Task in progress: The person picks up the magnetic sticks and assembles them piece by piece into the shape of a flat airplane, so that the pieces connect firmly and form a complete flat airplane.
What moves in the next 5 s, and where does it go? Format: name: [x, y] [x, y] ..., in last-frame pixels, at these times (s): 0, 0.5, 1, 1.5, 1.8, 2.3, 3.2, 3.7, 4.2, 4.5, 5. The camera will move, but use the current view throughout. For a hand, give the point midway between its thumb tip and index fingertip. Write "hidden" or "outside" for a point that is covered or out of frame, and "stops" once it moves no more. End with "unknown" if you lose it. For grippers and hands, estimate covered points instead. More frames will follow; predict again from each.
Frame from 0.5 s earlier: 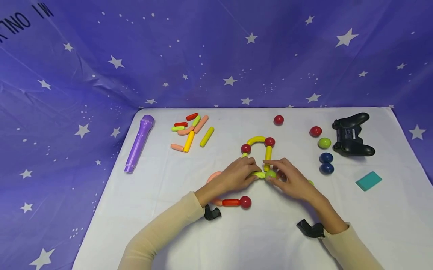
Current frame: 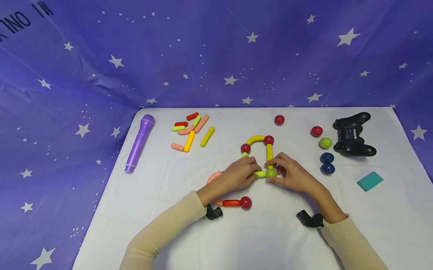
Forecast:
magnetic stick and ball assembly: [245, 173] [244, 172] [243, 172] [241, 160] [239, 157] stops
long yellow magnetic stick: [270, 157] [270, 157] [270, 157] [266, 145] [264, 142] stops
short lime magnetic stick: [259, 173] [258, 173] [256, 173] [254, 160] [252, 157] stops
green magnetic ball: [271, 174] [270, 173] [271, 173] [267, 160] [265, 157] stops
short pink magnetic stick: [177, 147] [177, 147] [177, 147] [177, 147] [177, 147] [177, 147] [177, 147] [177, 147] [178, 151] [178, 152] [218, 193]
left hand: [259, 175] [258, 174] [223, 207] [220, 190] [219, 187] [218, 187] [217, 186] [180, 146] [182, 151] [183, 150] [221, 188]
right hand: [266, 175] [267, 173] [266, 174] [263, 161] [262, 157] [291, 165] [304, 165] [291, 164] [266, 162] [264, 161] [263, 159]

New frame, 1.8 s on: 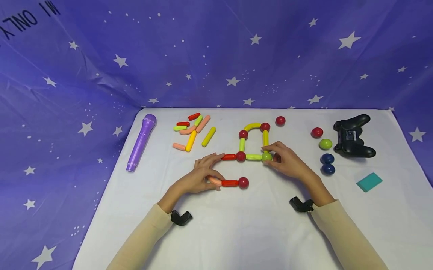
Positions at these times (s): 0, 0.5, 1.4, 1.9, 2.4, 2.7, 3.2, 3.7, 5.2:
short pink magnetic stick: [179, 147] [179, 147] [179, 147] [179, 147] [181, 151] [181, 151] [221, 192] [244, 200] [239, 195]
left hand: [221, 187] [220, 186] [219, 186] [182, 146] [184, 151] [184, 149] [223, 187] [246, 196] [241, 192]
right hand: [263, 157] [292, 165] [305, 165] [292, 164] [267, 162] [265, 161] [264, 159] stops

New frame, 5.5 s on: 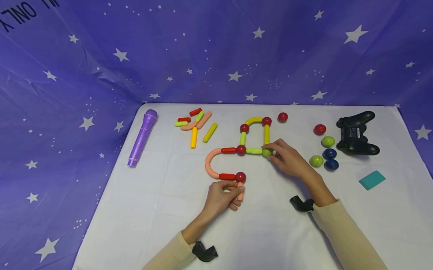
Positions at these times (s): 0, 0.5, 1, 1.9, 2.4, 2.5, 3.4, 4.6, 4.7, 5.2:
green magnetic ball: [317, 161] [318, 164] [322, 177] [248, 208] [241, 207] [241, 206] [238, 206] [239, 201] stops
curved pink magnetic stick: [189, 127] [189, 127] [189, 127] [189, 127] [189, 127] [189, 127] [189, 127] hidden hidden [240, 209]
left hand: [241, 188] [240, 189] [239, 188] [239, 188] [240, 188] [240, 188] [206, 148] [183, 133] [182, 132] [240, 208]
right hand: [266, 154] [309, 161] [315, 175] [245, 212] [239, 209] [238, 210] [240, 210] [237, 186] stops

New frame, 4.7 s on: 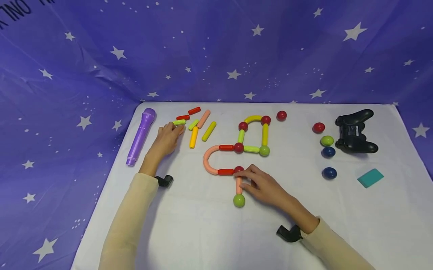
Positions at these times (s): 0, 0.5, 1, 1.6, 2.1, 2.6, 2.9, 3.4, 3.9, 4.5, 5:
curved pink magnetic stick: hidden [240, 208] [243, 222] [244, 220] [243, 221] [244, 219] stops
dark blue magnetic ball: [329, 173] [329, 173] [329, 173] [329, 173] [329, 173] [329, 173] [329, 172] [289, 196] [267, 213] stops
left hand: [181, 130] [239, 207] [240, 223] [242, 221] [242, 219] [241, 218] [242, 215] [242, 216] [244, 214] [236, 191] [193, 136]
right hand: [237, 183] [237, 183] [237, 184] [236, 179] [236, 181] [296, 170] [327, 175] [285, 197] [262, 216] [264, 216] [268, 220]

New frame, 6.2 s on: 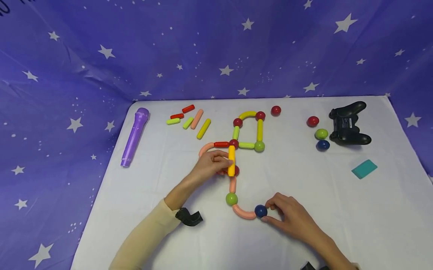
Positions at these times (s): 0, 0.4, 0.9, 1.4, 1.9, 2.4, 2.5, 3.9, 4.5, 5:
magnetic stick and ball assembly: [233, 144] [233, 144] [233, 144] [233, 144] [233, 144] [233, 144] [233, 144] [233, 144] [233, 144] [240, 155]
long orange-yellow magnetic stick: [231, 160] [259, 184] [260, 190] stops
dark blue magnetic ball: [323, 145] [323, 145] [323, 145] [323, 145] [321, 146] [269, 169] [264, 170] stops
short lime magnetic stick: [173, 121] [173, 121] [173, 121] [173, 121] [173, 121] [173, 121] [173, 121] [175, 126] [247, 167] [249, 171]
left hand: [229, 160] [258, 185] [260, 191] [261, 191] [261, 190] [261, 188] [262, 188] [172, 126] [247, 169] [250, 174]
right hand: [263, 216] [264, 217] [263, 216] [286, 189] [317, 147] [269, 168] [265, 170] stops

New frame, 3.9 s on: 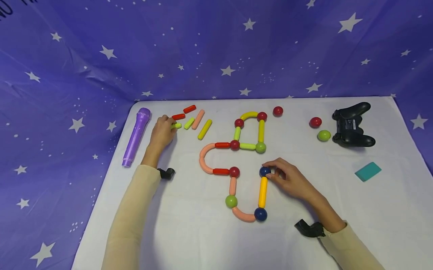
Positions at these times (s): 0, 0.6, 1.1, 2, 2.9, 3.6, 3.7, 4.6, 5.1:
magnetic stick and ball assembly: [235, 153] [235, 153] [239, 158] [239, 160] [238, 160] [238, 160] [238, 160] [236, 163] [234, 163]
short lime magnetic stick: [176, 126] [248, 169] [250, 173] stops
left hand: [174, 127] [248, 170] [251, 175] [240, 175] [240, 174] [219, 172] [219, 173] [232, 173] [238, 148]
right hand: [265, 173] [265, 172] [264, 173] [259, 176] [257, 176] [256, 178] [256, 178] [257, 181] [257, 181]

